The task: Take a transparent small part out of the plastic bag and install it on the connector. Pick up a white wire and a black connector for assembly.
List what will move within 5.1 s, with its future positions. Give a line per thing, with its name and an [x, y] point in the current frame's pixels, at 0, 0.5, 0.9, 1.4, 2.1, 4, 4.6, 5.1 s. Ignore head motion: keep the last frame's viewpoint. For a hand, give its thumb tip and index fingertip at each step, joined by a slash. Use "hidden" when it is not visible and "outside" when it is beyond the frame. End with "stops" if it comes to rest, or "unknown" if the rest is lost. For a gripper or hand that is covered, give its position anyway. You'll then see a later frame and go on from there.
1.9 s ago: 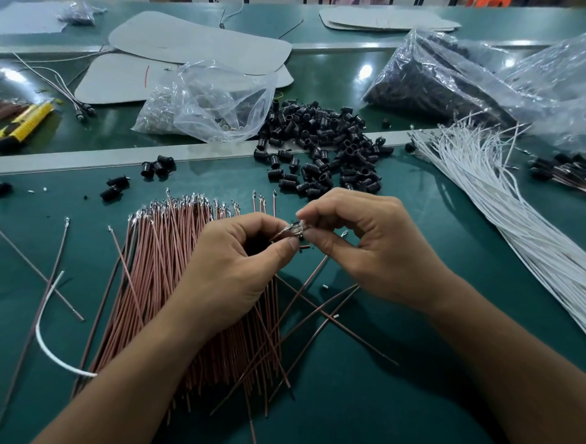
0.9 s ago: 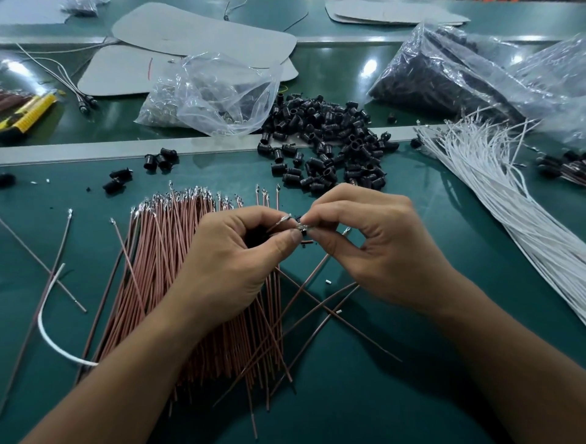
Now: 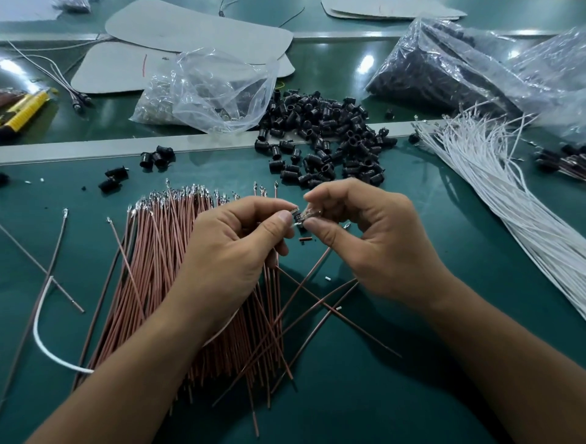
black connector with white and brown wires: [286, 221] [289, 221] [284, 230] [280, 229] [296, 222] outside hidden hidden
small transparent part: [307, 213] [307, 216] [308, 221] [300, 222] [331, 206] hidden hidden hidden
left hand: [288, 219]/[300, 215] [295, 220]/[307, 216] [296, 229]/[309, 216] [301, 235]/[299, 196] [281, 234]/[296, 247] [346, 299]/[338, 279] [340, 286]/[328, 276] [281, 241]/[267, 238]
right hand: [309, 223]/[306, 200] [304, 224]/[306, 207] [306, 226]/[308, 212] [304, 229]/[298, 213] [334, 202]/[328, 204] outside [495, 163]/[487, 159] [370, 203]/[361, 193]

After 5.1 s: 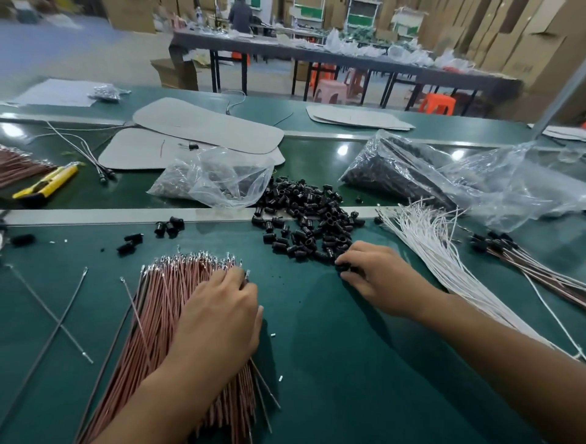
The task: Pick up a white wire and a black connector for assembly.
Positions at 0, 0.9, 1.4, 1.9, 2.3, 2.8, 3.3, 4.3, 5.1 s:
black connector: hidden [274, 290] [271, 289] [275, 290] [276, 293] [276, 289] [273, 289] hidden [251, 296]
white wire: hidden hidden hidden hidden [487, 282] [494, 269] [500, 256] [518, 177] [329, 273]
left hand: [271, 301]/[258, 298] [283, 290]/[288, 265] [281, 292]/[286, 267] [286, 297]/[289, 271] [287, 300]/[290, 274] [286, 297]/[290, 272] [285, 297]/[290, 282] [278, 287]/[288, 293] [261, 264]/[275, 262]
right hand: [343, 272]/[335, 263] [425, 254]/[433, 255] [432, 242]/[447, 251] [475, 273]/[477, 276] [497, 299]/[508, 308] [566, 208]/[577, 218] [525, 255]/[538, 266] [522, 182]/[508, 196] [335, 275]/[330, 282]

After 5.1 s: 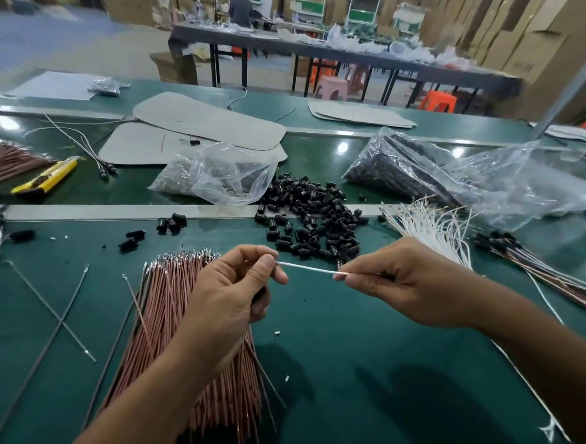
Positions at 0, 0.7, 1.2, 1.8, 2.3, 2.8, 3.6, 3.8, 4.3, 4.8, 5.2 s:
black connector: [258, 295] [186, 261] [224, 266] [270, 271] [283, 281] [290, 289] [281, 273] [281, 283] [272, 274] [276, 270] [272, 269]
white wire: [337, 273] [338, 233] [441, 172] [414, 292] [400, 303] [403, 312] [322, 279] [401, 302] [389, 299] [300, 274] [287, 266]
left hand: [269, 263]/[283, 261] [182, 235]/[187, 230] unknown
right hand: [344, 275]/[338, 281] [499, 233]/[480, 232] [533, 60]/[518, 62] [316, 261]/[313, 262] [302, 276]/[299, 275] [302, 285]/[294, 270] [303, 283]/[298, 265] [307, 275]/[305, 278] [302, 271]/[301, 274] [306, 273]/[304, 268] [298, 276]/[295, 267]

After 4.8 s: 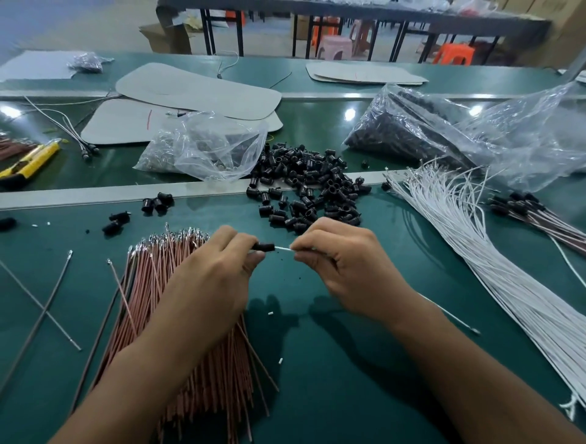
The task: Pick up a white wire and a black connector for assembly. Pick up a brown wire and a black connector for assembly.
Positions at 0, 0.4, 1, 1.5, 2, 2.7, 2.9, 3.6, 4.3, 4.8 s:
black connector: [264, 247] [259, 247] [226, 236] [243, 238] [268, 251] [274, 256] [278, 262] [281, 266] [293, 265] [335, 234]
white wire: [291, 250] [275, 243] [296, 225] [303, 225] [290, 247] [292, 253] [291, 258] [295, 260] [362, 235] [277, 239]
brown wire: hidden hidden [244, 314] [349, 195] [312, 248] [295, 256] [385, 268] [298, 263] [372, 254] [259, 242]
left hand: [261, 253]/[255, 250] [260, 248]/[259, 243] [226, 235]/[237, 231] [248, 249]/[256, 229] [265, 258]/[280, 244] [275, 268]/[283, 248] [278, 272]/[286, 251] [284, 277]/[292, 255] [281, 290]/[294, 258] [217, 251]/[226, 248]
right hand: [297, 249]/[296, 244] [288, 252]/[284, 243] [253, 348]/[248, 349] [358, 198]/[352, 193] [302, 241]/[303, 244] [298, 250]/[289, 239] [295, 256]/[284, 241] [298, 262]/[290, 239] [285, 268]/[283, 242] [341, 239]/[329, 227]

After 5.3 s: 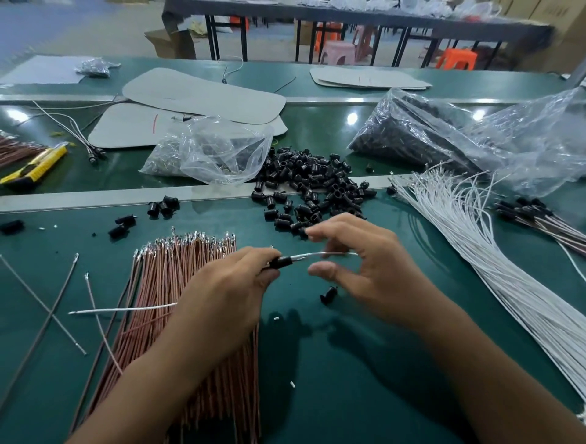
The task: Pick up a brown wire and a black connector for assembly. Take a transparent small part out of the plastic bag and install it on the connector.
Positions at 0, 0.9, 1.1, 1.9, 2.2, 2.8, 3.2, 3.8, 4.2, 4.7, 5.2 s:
black connector: [280, 262] [288, 273] [281, 268] [276, 269] [270, 272] [265, 275] [248, 267] [251, 278] stops
white wire: [174, 305] [158, 316] [155, 316] [157, 313] [153, 317] [138, 311] [130, 312] [135, 309] [158, 307] [151, 309] [152, 310]
brown wire: [160, 318] [163, 327] [160, 329] [163, 347] [163, 344] [168, 338] [160, 344] [162, 342] [175, 339] stops
small transparent part: hidden hidden hidden hidden hidden hidden [229, 155] [315, 243] [298, 262] [294, 260] [292, 259]
left hand: [274, 272]/[279, 258] [289, 284]/[294, 263] [285, 280]/[291, 260] [287, 269]/[293, 262] [284, 268]/[290, 267] [284, 263]/[287, 269] [269, 256]/[274, 275] [277, 260]/[285, 268] [288, 266]/[295, 264] [284, 269]/[292, 279] [282, 266]/[292, 279]
right hand: [310, 264]/[306, 236] [309, 259]/[307, 257] [300, 264]/[295, 246] [309, 251]/[311, 261] [289, 270]/[293, 273] [232, 162]/[224, 167] [234, 152]/[233, 160] [310, 252]/[295, 255] [302, 260]/[298, 256] [299, 264]/[291, 253] [295, 263]/[291, 251]

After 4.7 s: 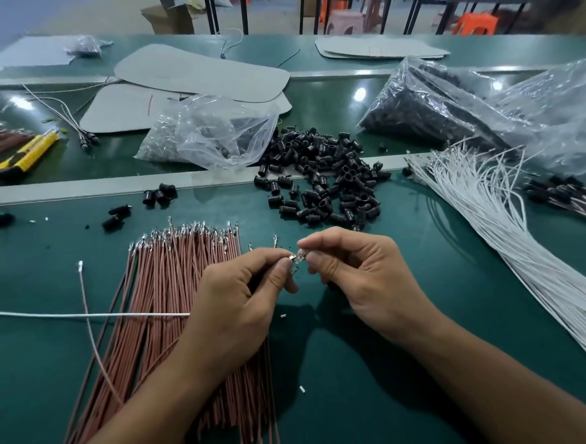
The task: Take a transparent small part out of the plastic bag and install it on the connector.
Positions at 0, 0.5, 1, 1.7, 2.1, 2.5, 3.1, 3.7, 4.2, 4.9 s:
brown wire: [167, 351] [166, 350] [165, 352] [163, 356] [163, 354] [165, 351] [166, 353] [168, 348] [171, 346] [158, 360]
left hand: [290, 265]/[299, 277] [288, 262]/[299, 276] [290, 263]/[298, 284] [288, 265]/[299, 279] [291, 265]/[302, 281] [290, 263]/[299, 275] [290, 260]/[299, 273] [291, 265]/[303, 269] [297, 268]/[303, 265] [293, 261]/[303, 278]

